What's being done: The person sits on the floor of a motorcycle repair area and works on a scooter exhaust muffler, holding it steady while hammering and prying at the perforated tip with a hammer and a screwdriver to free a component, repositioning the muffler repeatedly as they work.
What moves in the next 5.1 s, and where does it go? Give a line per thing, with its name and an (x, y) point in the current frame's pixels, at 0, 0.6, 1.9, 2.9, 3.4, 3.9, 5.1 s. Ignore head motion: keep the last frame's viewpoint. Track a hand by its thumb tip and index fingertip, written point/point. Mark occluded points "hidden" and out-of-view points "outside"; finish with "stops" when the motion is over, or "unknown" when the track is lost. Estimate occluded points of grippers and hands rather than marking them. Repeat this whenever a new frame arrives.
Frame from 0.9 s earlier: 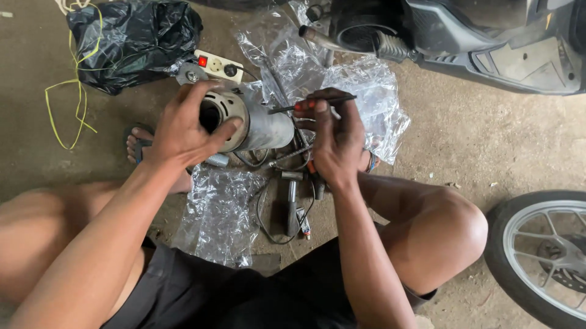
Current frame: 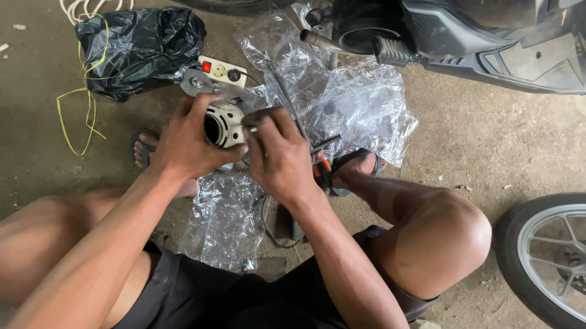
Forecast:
grey exhaust muffler with perforated tip: (233, 126) (257, 136) (252, 136) (253, 123) (258, 104) (254, 102) (239, 103)
red and black screwdriver: (252, 129) (227, 155) (282, 168) (312, 134) (315, 129) (300, 139) (250, 207)
metal hammer: (297, 225) (297, 225) (297, 225) (297, 225) (297, 225) (297, 225) (296, 172)
left hand: (241, 149)/(220, 102) (227, 153)/(226, 110) (247, 163)/(223, 114) (248, 143)/(221, 96) (246, 108)/(223, 61) (246, 105)/(218, 57) (240, 92)/(212, 55)
right hand: (248, 131)/(245, 125) (226, 153)/(217, 146) (274, 164)/(269, 155) (319, 136)/(316, 131) (322, 134)/(322, 133) (310, 139)/(309, 139) (301, 180)/(302, 181)

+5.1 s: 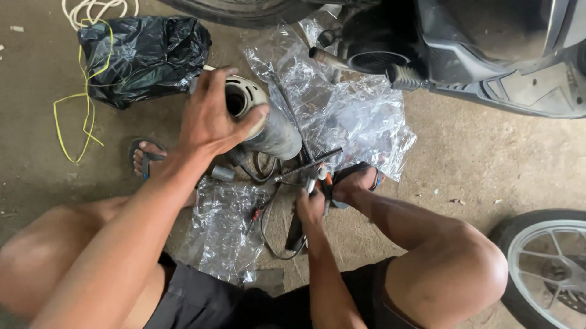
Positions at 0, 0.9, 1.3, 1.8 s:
metal hammer: (309, 187) (260, 98) (255, 102) (264, 107)
left hand: (263, 109)/(236, 71) (259, 131)/(231, 75) (259, 133)/(229, 76) (256, 135)/(226, 77)
right hand: (303, 192)/(303, 192) (273, 130)/(273, 102) (270, 129)/(269, 104) (274, 129)/(275, 101)

